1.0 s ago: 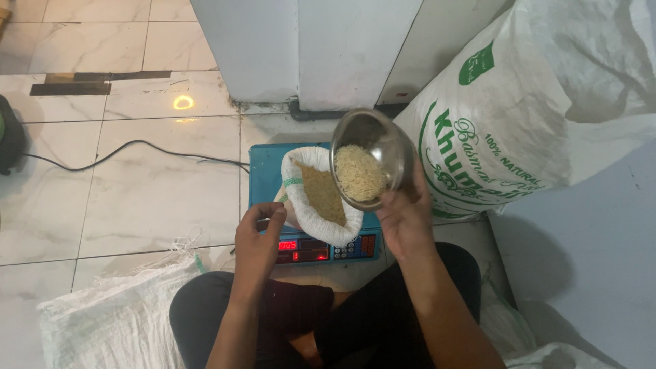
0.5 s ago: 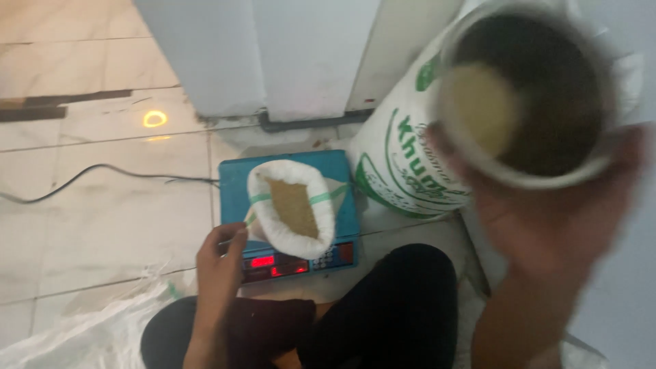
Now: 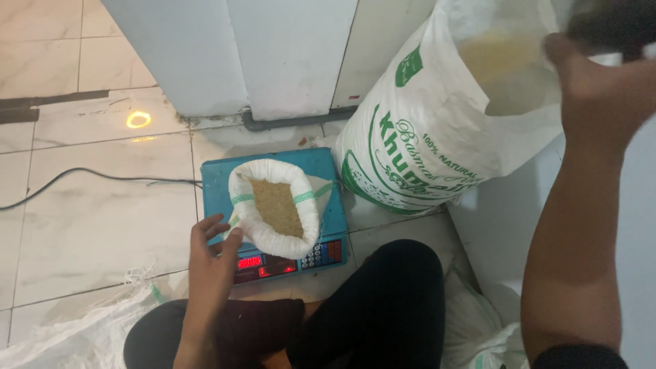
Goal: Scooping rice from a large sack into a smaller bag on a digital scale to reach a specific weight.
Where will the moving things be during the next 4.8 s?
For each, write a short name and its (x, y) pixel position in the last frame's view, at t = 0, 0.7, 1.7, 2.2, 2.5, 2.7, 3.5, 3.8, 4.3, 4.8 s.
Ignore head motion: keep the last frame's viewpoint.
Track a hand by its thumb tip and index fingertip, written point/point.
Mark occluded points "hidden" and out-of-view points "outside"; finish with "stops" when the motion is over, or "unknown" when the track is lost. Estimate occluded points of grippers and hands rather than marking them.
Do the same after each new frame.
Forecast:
stainless steel bowl: (609, 25) (284, 192) (504, 119) (540, 36) (493, 54) hidden hidden hidden hidden (479, 80)
small white woven bag with green stripe: (277, 207) (259, 214) (270, 212) (270, 212) (270, 212) (271, 212) (273, 209) (285, 211) (279, 208) (277, 197)
left hand: (237, 230)/(223, 217) (238, 222)/(243, 211) (207, 227)/(225, 225) (207, 230)/(227, 226) (229, 229)/(232, 215) (244, 228)/(254, 221) (206, 230)/(204, 223) (203, 251)/(208, 224) (308, 222)/(297, 182) (278, 205)/(287, 192)
right hand: (550, 37)/(594, 28) (275, 233)/(306, 168) (462, 132)/(484, 74) (519, 52)/(527, 44) (514, 36)/(512, 33) unknown

